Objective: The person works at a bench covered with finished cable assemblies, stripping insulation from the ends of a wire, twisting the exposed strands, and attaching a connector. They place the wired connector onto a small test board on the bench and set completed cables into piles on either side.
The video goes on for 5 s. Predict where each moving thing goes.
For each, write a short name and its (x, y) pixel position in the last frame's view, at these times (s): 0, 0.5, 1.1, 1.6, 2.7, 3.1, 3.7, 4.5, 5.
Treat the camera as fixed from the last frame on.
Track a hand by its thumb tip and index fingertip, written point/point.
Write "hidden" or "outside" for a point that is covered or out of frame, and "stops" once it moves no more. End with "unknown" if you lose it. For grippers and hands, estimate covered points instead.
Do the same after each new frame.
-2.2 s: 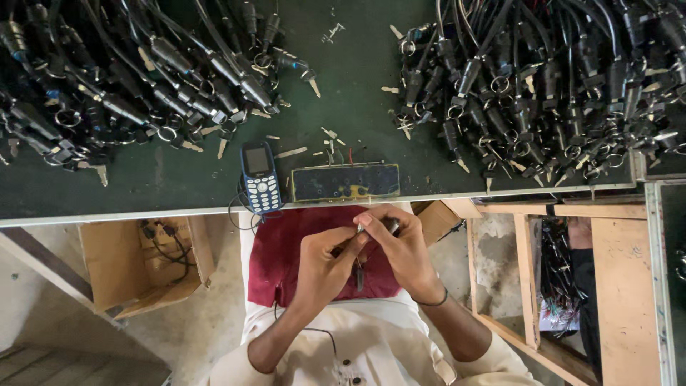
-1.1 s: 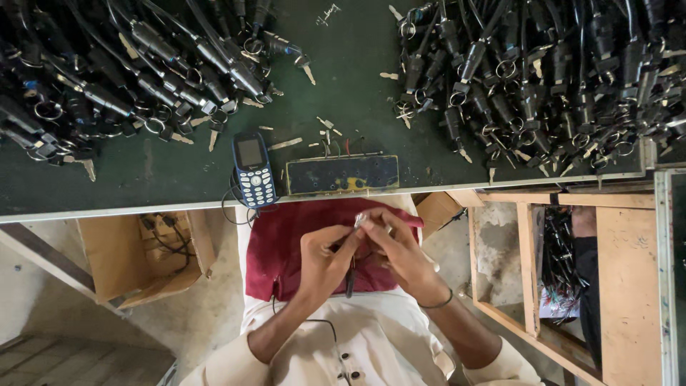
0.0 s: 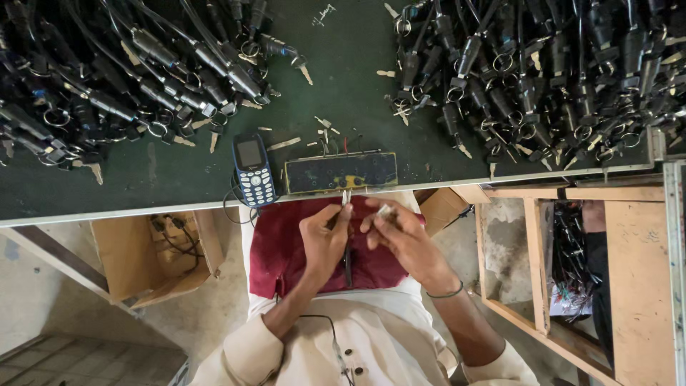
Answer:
left hand: (349, 206)/(348, 215) (350, 204)/(350, 215) (352, 205)/(348, 205) (350, 201)/(348, 209) (349, 207)/(352, 217) (349, 203)/(349, 213) (348, 204)/(347, 207) (334, 206)/(336, 208) (337, 208)/(336, 214)
right hand: (378, 219)/(367, 204) (383, 206)/(370, 216) (368, 215)/(370, 231) (366, 200)/(364, 220) (362, 200)/(358, 220) (364, 203)/(360, 222) (361, 202)/(357, 221) (357, 195)/(350, 209) (350, 201)/(348, 208)

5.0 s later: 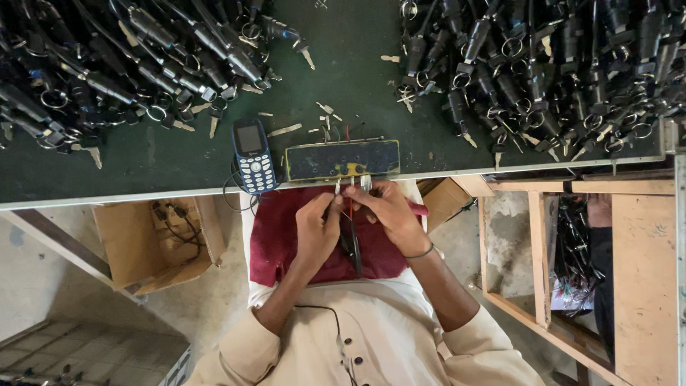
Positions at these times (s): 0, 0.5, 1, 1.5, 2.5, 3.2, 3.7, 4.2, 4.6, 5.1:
black ignition switch cable with key and white connector: (355, 249) (353, 248) (348, 248) (347, 246) (325, 241) (343, 239) (339, 248) (338, 250) (344, 259) (341, 260)
left hand: (339, 198)/(337, 204) (341, 191)/(339, 198) (330, 189)/(327, 201) (332, 186)/(340, 191) (343, 185)/(350, 189) (413, 252)/(412, 219) (407, 270)/(403, 258) (393, 283)/(404, 271) (399, 298)/(406, 285) (389, 303)/(402, 288)
right hand: (351, 191)/(349, 198) (352, 190)/(348, 196) (354, 190)/(349, 197) (352, 240)/(335, 242) (366, 252)/(353, 232) (427, 225)/(416, 228) (368, 206)/(372, 197) (358, 194)/(359, 200) (370, 198)/(370, 207) (366, 195)/(366, 206)

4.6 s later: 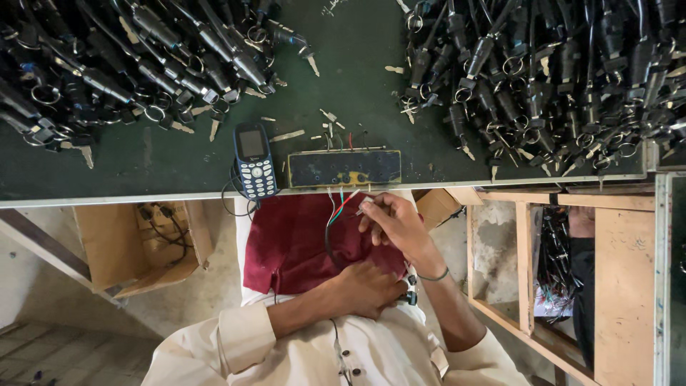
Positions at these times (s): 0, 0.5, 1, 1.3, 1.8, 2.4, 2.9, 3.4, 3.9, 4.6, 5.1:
black ignition switch cable with key and white connector: (338, 265) (334, 266) (342, 267) (346, 268) (349, 266) (350, 267) (352, 267) (353, 269) (352, 261) (348, 259) (354, 253)
left hand: (391, 305)/(397, 292) (381, 309)/(394, 295) (381, 315)/(397, 294) (390, 304)/(403, 297) (390, 307)/(404, 299) (389, 306)/(400, 300) (399, 310)/(403, 298) (399, 310)/(410, 298) (400, 305)/(410, 294) (408, 295)/(408, 279) (428, 272)/(417, 256)
right hand: (366, 205)/(366, 214) (362, 202)/(361, 213) (370, 193)/(365, 201) (386, 186)/(369, 198) (371, 199)/(369, 208) (357, 196)/(366, 205) (353, 202)/(357, 211) (352, 203)/(358, 209) (353, 200)/(358, 208) (406, 220)/(392, 220) (442, 265)/(449, 275)

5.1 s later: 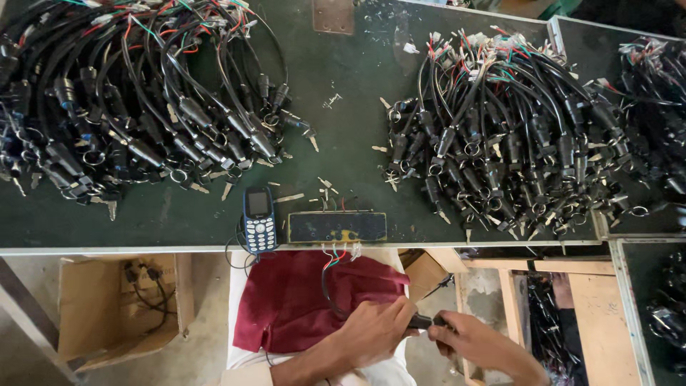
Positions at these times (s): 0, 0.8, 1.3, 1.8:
left hand: (417, 334)/(405, 318) (391, 310)/(392, 282) (388, 320)/(388, 295) (400, 311)/(400, 292)
right hand: (431, 330)/(438, 341) (422, 270)/(408, 260) (415, 280)/(408, 276) (429, 292)/(420, 283)

